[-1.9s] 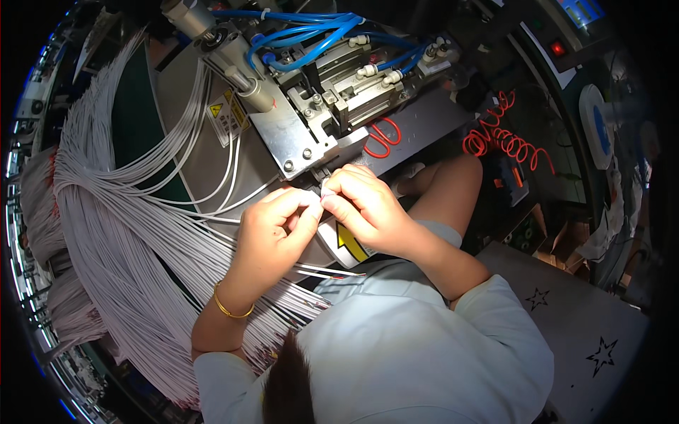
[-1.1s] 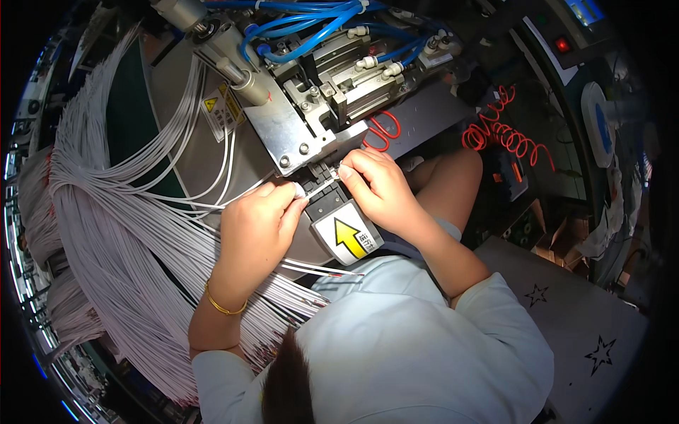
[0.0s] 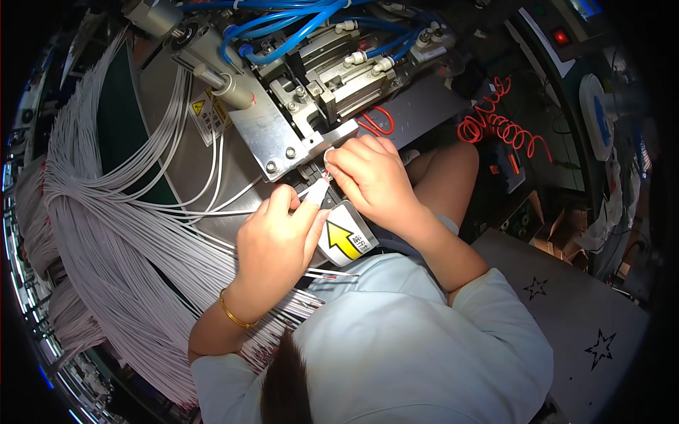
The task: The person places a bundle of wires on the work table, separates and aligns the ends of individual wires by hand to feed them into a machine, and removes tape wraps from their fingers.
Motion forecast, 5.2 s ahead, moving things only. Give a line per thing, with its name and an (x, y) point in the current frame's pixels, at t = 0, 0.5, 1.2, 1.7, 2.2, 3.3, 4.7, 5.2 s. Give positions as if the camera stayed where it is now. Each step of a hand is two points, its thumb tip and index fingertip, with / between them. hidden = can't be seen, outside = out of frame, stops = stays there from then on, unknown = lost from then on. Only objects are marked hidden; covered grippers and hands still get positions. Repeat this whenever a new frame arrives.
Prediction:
white wire: (217, 214) (211, 193) stops
white wire: hidden (221, 243) (204, 224) (204, 219) (208, 217) (209, 227) (222, 224) (209, 229)
left hand: (323, 217)/(309, 216) (319, 272)/(316, 260) (307, 211)/(303, 207) (310, 209)/(310, 203) (314, 212)/(311, 204) (306, 206)/(303, 206) (327, 225)/(320, 193) (301, 228)/(296, 210)
right hand: (334, 166)/(335, 163) (341, 163)/(347, 164) (318, 204)/(320, 194) (320, 201)/(318, 194) (325, 202)/(327, 195) (322, 190)/(322, 191) (328, 165)/(335, 162) (346, 225)/(343, 210)

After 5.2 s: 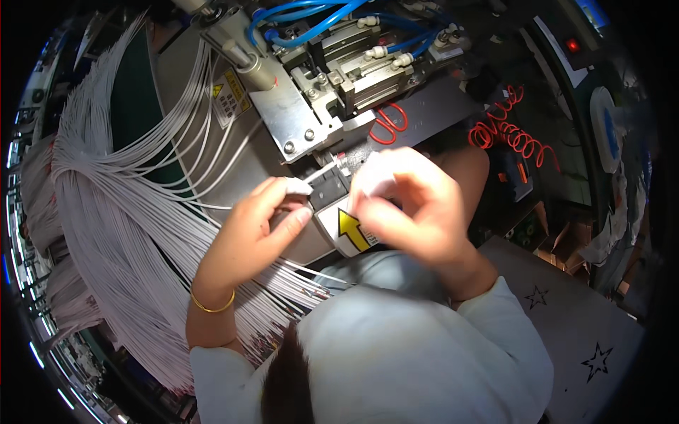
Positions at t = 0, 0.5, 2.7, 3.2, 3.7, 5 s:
white wire: (217, 207) (258, 190) stops
left hand: (311, 213)/(307, 195) (267, 222)/(268, 206) unknown
right hand: (358, 208)/(356, 193) (405, 419)/(345, 373) (434, 422)/(392, 422) unknown

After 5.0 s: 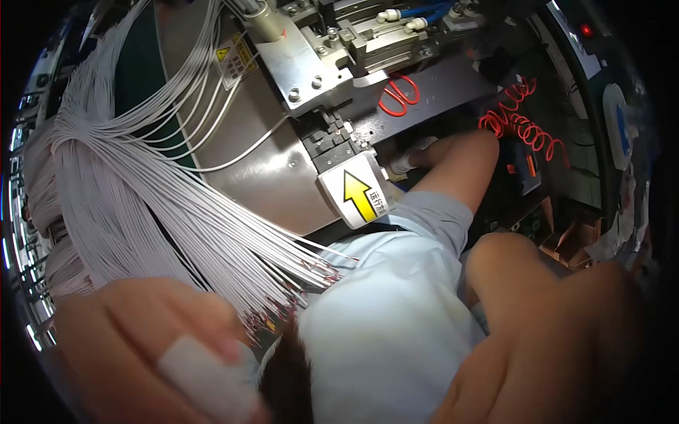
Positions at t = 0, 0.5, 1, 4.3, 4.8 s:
left hand: (107, 402)/(102, 367) outside/(127, 388) outside/(123, 423) unknown

